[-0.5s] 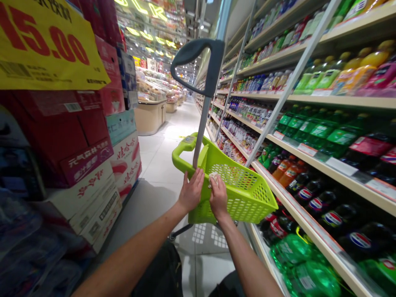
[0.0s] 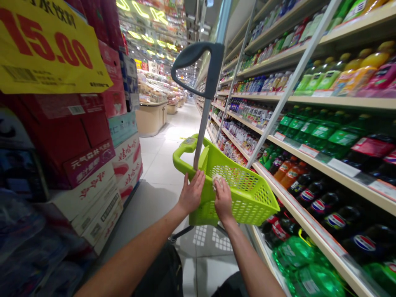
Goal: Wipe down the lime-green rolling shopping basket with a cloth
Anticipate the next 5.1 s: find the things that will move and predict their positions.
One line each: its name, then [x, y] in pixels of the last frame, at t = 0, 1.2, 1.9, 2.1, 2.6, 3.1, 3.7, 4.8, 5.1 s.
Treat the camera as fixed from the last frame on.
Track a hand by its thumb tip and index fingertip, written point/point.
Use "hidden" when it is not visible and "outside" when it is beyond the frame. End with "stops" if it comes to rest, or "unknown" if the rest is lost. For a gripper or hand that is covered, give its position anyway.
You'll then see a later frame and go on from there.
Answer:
lime-green rolling shopping basket: [228, 186] [228, 190] [229, 189] [225, 186] [222, 184] [220, 183] [229, 191] [227, 204] [231, 207]
small crumpled white cloth: [217, 181] [186, 197] [209, 176] [231, 187] [244, 193] [271, 206] [225, 187] [199, 121] [195, 174]
left hand: [202, 191]/[206, 176] [181, 184]/[185, 166] [198, 192]/[205, 178] [199, 190]/[205, 176] [209, 195]/[215, 183] [215, 198]/[220, 185] [173, 174]/[175, 157] [183, 188]/[186, 171] [184, 195]/[191, 177]
right hand: [218, 191]/[214, 180] [195, 203]/[185, 199] [212, 188]/[207, 177] [230, 193]/[225, 182] [244, 200]/[239, 190] [272, 212]/[269, 202] [229, 197]/[225, 186] [202, 138]/[192, 129] [201, 187]/[189, 183]

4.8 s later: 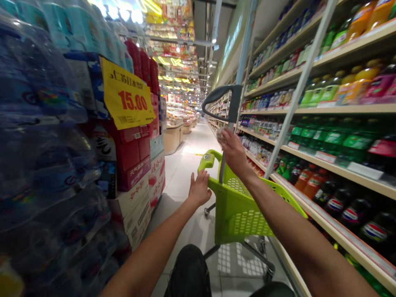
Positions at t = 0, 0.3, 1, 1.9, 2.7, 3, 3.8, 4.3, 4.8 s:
lime-green rolling shopping basket: [247, 201] [251, 202] [249, 203] [250, 203] [248, 202] [243, 203] [233, 198] [230, 200] [230, 203]
small crumpled white cloth: [221, 135] [219, 176] [224, 211] [221, 184] [230, 200] [232, 195] [262, 196] [254, 196] [266, 200]
left hand: [209, 188]/[210, 174] [211, 193]/[215, 179] [211, 197]/[219, 182] [214, 190]/[218, 178] [214, 195]/[218, 183] [225, 201]/[230, 187] [236, 208]/[241, 189] [232, 201]/[234, 182] [267, 203]/[265, 190]
right hand: [223, 147]/[216, 141] [224, 186]/[215, 183] [228, 218]/[222, 209] [225, 190]/[219, 179] [229, 214]/[227, 202] [238, 209]/[233, 198] [267, 212]/[260, 196] [257, 213]/[252, 196] [268, 207]/[282, 188]

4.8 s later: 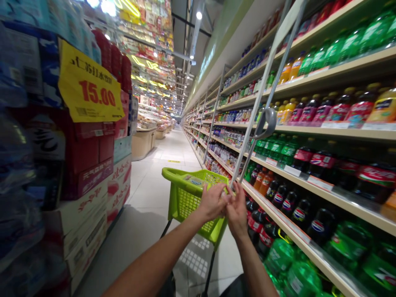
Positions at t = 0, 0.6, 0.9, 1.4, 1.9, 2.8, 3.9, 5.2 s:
lime-green rolling shopping basket: [198, 200] [201, 201] [200, 202] [202, 202] [203, 204] [209, 204] [211, 204] [209, 199]
small crumpled white cloth: [228, 195] [209, 186] [223, 193] [202, 180] [193, 179] [192, 182] [199, 177] [230, 191]
left hand: [228, 197]/[227, 187] [203, 189]/[209, 185] [225, 199]/[228, 186] [204, 184]/[207, 176] [196, 179]/[198, 177] [191, 186]/[195, 181] [202, 177]/[204, 175] [229, 199]/[232, 195]
right hand: [229, 200]/[239, 183] [233, 199]/[235, 187] [233, 200]/[230, 189] [225, 196]/[224, 183] [232, 200]/[231, 188] [246, 201]/[243, 190] [244, 202]/[242, 190] [239, 204]/[242, 191]

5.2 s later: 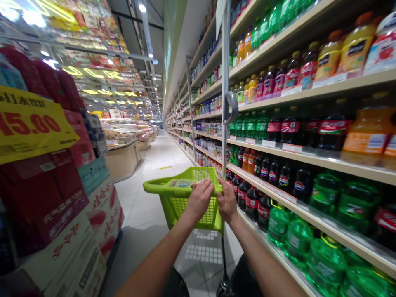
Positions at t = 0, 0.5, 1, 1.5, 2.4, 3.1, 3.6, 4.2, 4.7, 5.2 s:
lime-green rolling shopping basket: [189, 198] [190, 198] [190, 198] [191, 197] [193, 198] [196, 199] [200, 198] [202, 198] [204, 199] [209, 198]
small crumpled white cloth: [209, 183] [197, 181] [203, 181] [203, 181] [190, 180] [159, 181] [168, 179] [189, 181] [204, 180] [211, 178]
left hand: [209, 191]/[213, 186] [197, 187]/[201, 183] [203, 187]/[207, 184] [202, 187]/[205, 182] [188, 185]/[193, 181] [161, 181]/[164, 178] [168, 180]/[172, 178] [188, 181]/[191, 180] [204, 184]/[208, 180] [210, 185]/[214, 180]
right hand: [219, 193]/[219, 179] [209, 190]/[208, 178] [212, 190]/[212, 177] [211, 186]/[213, 172] [205, 186]/[204, 174] [213, 190]/[210, 179] [219, 189]/[216, 178] [218, 190]/[215, 179] [221, 190]/[218, 179] [225, 189]/[222, 179]

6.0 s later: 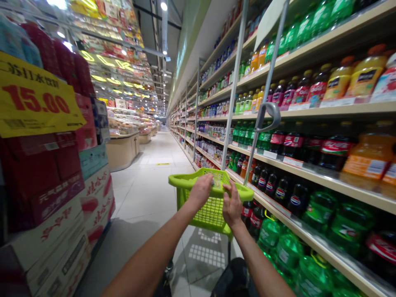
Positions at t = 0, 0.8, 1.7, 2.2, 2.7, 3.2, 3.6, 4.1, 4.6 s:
lime-green rolling shopping basket: [209, 201] [207, 201] [199, 204] [196, 203] [191, 202] [189, 202] [190, 202] [188, 201] [184, 200]
small crumpled white cloth: [212, 180] [199, 177] [234, 194] [233, 186] [225, 189] [220, 187] [212, 188] [228, 181] [212, 181]
left hand: [211, 181]/[213, 176] [201, 178]/[202, 172] [193, 194]/[192, 180] [187, 193]/[185, 179] [183, 193]/[181, 180] stops
right hand: [227, 193]/[230, 179] [227, 195]/[229, 181] [235, 193]/[230, 187] [236, 185]/[232, 184] [226, 190]/[222, 182] [217, 189]/[217, 182] [211, 196]/[208, 185] [228, 188]/[223, 178] [215, 185]/[210, 176]

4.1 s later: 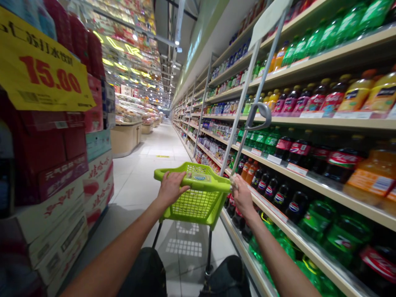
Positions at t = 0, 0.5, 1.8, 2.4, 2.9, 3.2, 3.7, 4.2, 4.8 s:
small crumpled white cloth: [233, 180] [216, 179] [218, 176] [234, 177] [229, 179] [209, 177] [207, 177] [207, 179] [228, 184]
left hand: [188, 184]/[187, 174] [188, 185]/[186, 174] [197, 188]/[195, 176] [190, 187]/[188, 176] [192, 187]/[190, 176] [194, 190]/[193, 175] [187, 188]/[180, 182] [196, 198]/[195, 181] [200, 203]/[203, 185]
right hand: [232, 187]/[228, 177] [219, 182]/[215, 174] [220, 178]/[215, 170] [238, 179]/[231, 175] [228, 182]/[225, 173] [214, 182]/[209, 173] [208, 183]/[204, 174] [211, 184]/[205, 177] [231, 191]/[224, 182]

